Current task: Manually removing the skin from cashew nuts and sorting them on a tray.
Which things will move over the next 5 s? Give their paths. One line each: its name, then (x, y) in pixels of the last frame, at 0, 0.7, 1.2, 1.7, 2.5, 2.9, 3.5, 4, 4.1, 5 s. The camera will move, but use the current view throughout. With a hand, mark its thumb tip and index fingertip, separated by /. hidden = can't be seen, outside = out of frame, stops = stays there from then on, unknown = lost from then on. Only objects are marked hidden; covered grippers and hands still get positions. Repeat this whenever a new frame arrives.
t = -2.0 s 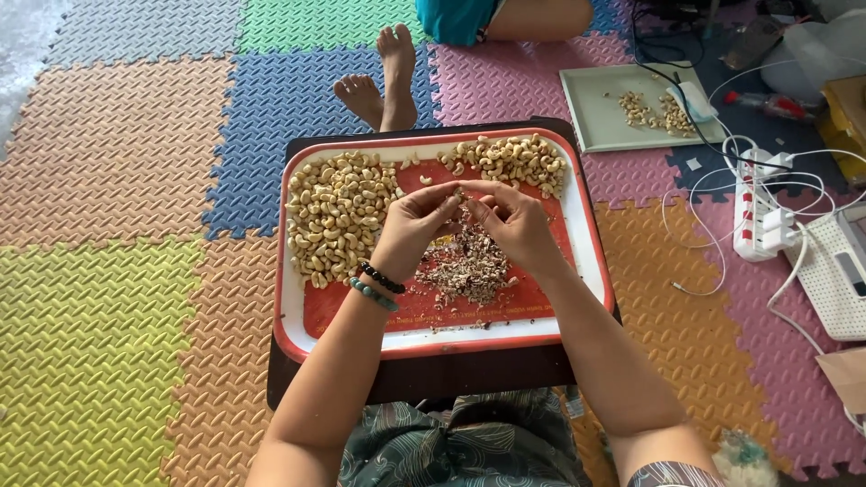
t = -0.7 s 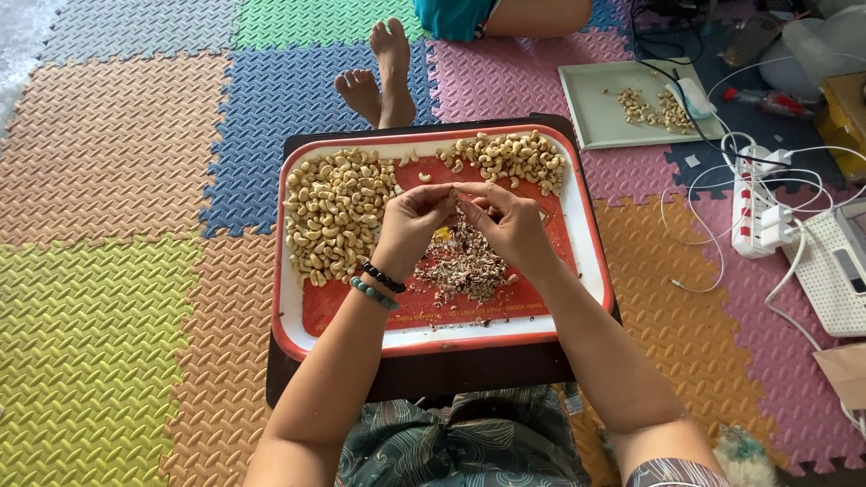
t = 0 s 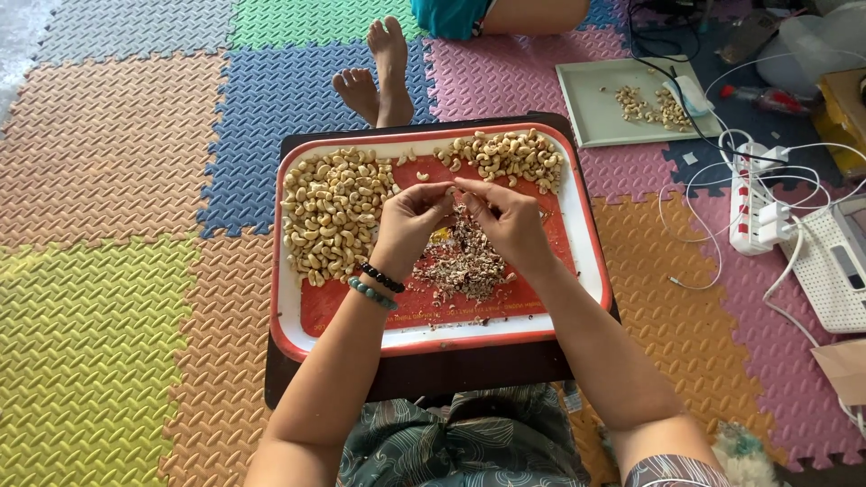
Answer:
small black-handled peeling knife: (494, 210) (492, 211) (492, 209) (515, 217) (491, 211) (491, 212) (492, 211) (492, 212) (493, 211) (515, 215)

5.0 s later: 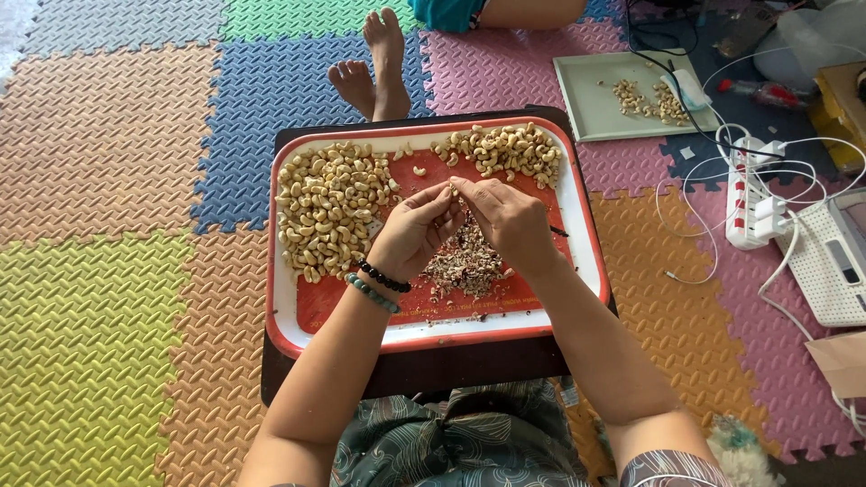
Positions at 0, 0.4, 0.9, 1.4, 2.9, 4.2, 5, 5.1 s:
small black-handled peeling knife: (514, 212) (512, 199) (551, 194) (497, 195) (490, 206) stops
cashew nut: hidden hidden (512, 168) (459, 188) (445, 181) stops
left hand: (446, 192)/(454, 185) (452, 195)/(453, 184) (389, 180)/(395, 169) (443, 190)/(450, 184) (447, 195)/(441, 170) (448, 199)/(443, 178) (446, 194)/(443, 170) (446, 194)/(443, 169)
right hand: (467, 195)/(450, 181) (483, 193)/(469, 168) (511, 172)/(516, 125) (462, 195)/(474, 146) (460, 198)/(453, 173) stops

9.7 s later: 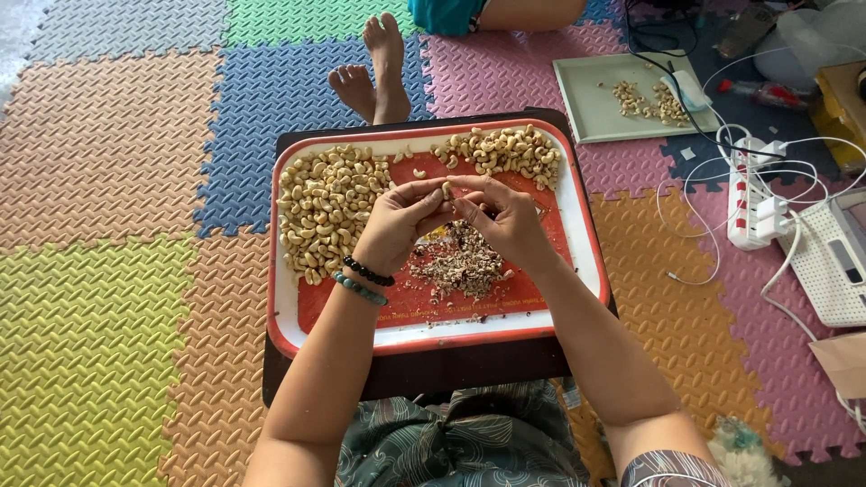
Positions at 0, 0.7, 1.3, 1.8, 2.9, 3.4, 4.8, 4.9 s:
small black-handled peeling knife: (491, 208) (512, 213) (490, 208) (513, 215) (488, 210) (527, 181) (508, 186) (511, 181)
left hand: (438, 192)/(442, 182) (442, 194)/(447, 190) (440, 192)/(447, 190) (438, 196)/(446, 195) (433, 186)/(439, 180) (436, 185)/(443, 180) (456, 204)/(458, 185) (449, 202)/(452, 182)
right hand: (457, 201)/(449, 179) (459, 196)/(453, 189) (458, 198)/(450, 181) (458, 199)/(447, 189) (451, 199)/(447, 187) (503, 163)/(503, 140) (489, 191)/(492, 147) (491, 176)/(507, 122)

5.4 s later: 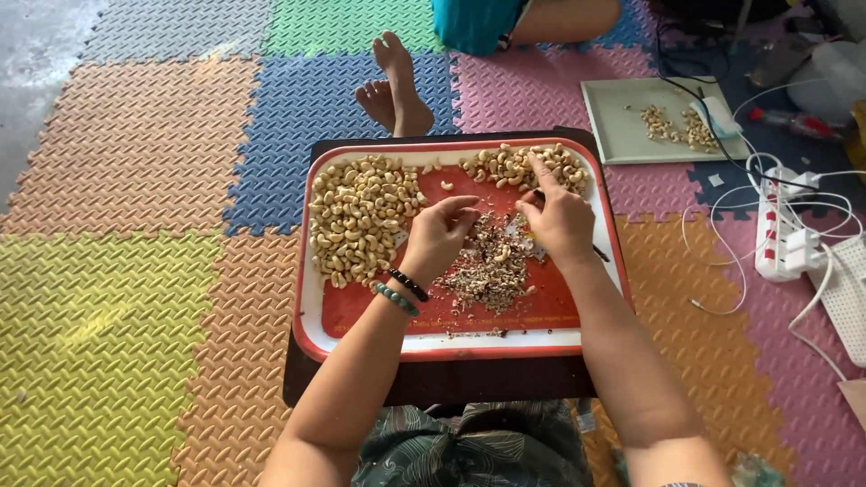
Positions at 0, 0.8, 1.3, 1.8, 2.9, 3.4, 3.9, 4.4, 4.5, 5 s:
small black-handled peeling knife: (566, 223) (524, 224) (524, 223) (520, 223) (518, 226) (516, 229) (519, 227) (543, 235) (532, 218) (617, 217)
cashew nut: (520, 204) (474, 205) (468, 205) (475, 200) (475, 201) (475, 201) (476, 203) (481, 205) (482, 205) (502, 234)
left hand: (472, 216)/(475, 199) (464, 204)/(470, 191) (462, 200)/(471, 187) (468, 205)/(469, 187) (471, 206)/(471, 189) (473, 207)/(472, 191) (475, 209)/(471, 190) (475, 209)/(473, 193) (475, 208)/(473, 191) (497, 235)/(497, 225)
right hand: (520, 205)/(533, 153) (494, 216)/(486, 194) (494, 214)/(489, 192) (486, 211)/(482, 193) (481, 211)/(479, 195) (478, 212)/(475, 201) (485, 212)/(480, 196) (498, 209)/(488, 199) (506, 201)/(496, 185) (585, 188)/(599, 154)

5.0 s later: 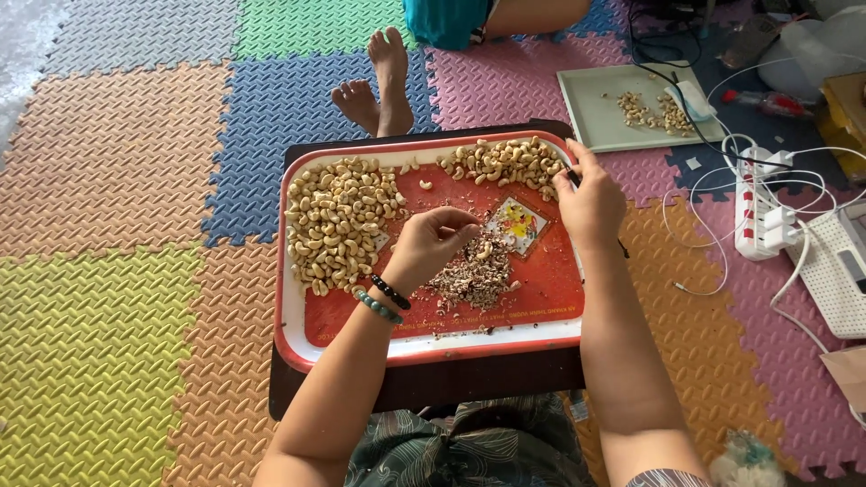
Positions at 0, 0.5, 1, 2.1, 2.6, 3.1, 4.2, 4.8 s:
small black-handled peeling knife: (593, 206) (585, 219) (593, 223) (510, 206) (506, 212) (499, 218) stops
cashew nut: hidden hidden hidden (470, 210) (445, 195) (454, 197) stops
left hand: (474, 230)/(474, 220) (417, 197)/(419, 188) (445, 210)/(448, 201) (466, 217)/(465, 204) (446, 201)/(447, 180) (453, 208)/(451, 186) stops
right hand: (560, 179)/(572, 144) (549, 195)/(554, 159) (555, 208)/(561, 172) (472, 212)/(490, 156) (478, 201)/(472, 175) (465, 207)/(458, 195) (472, 206)/(468, 188) (468, 214)/(459, 203)

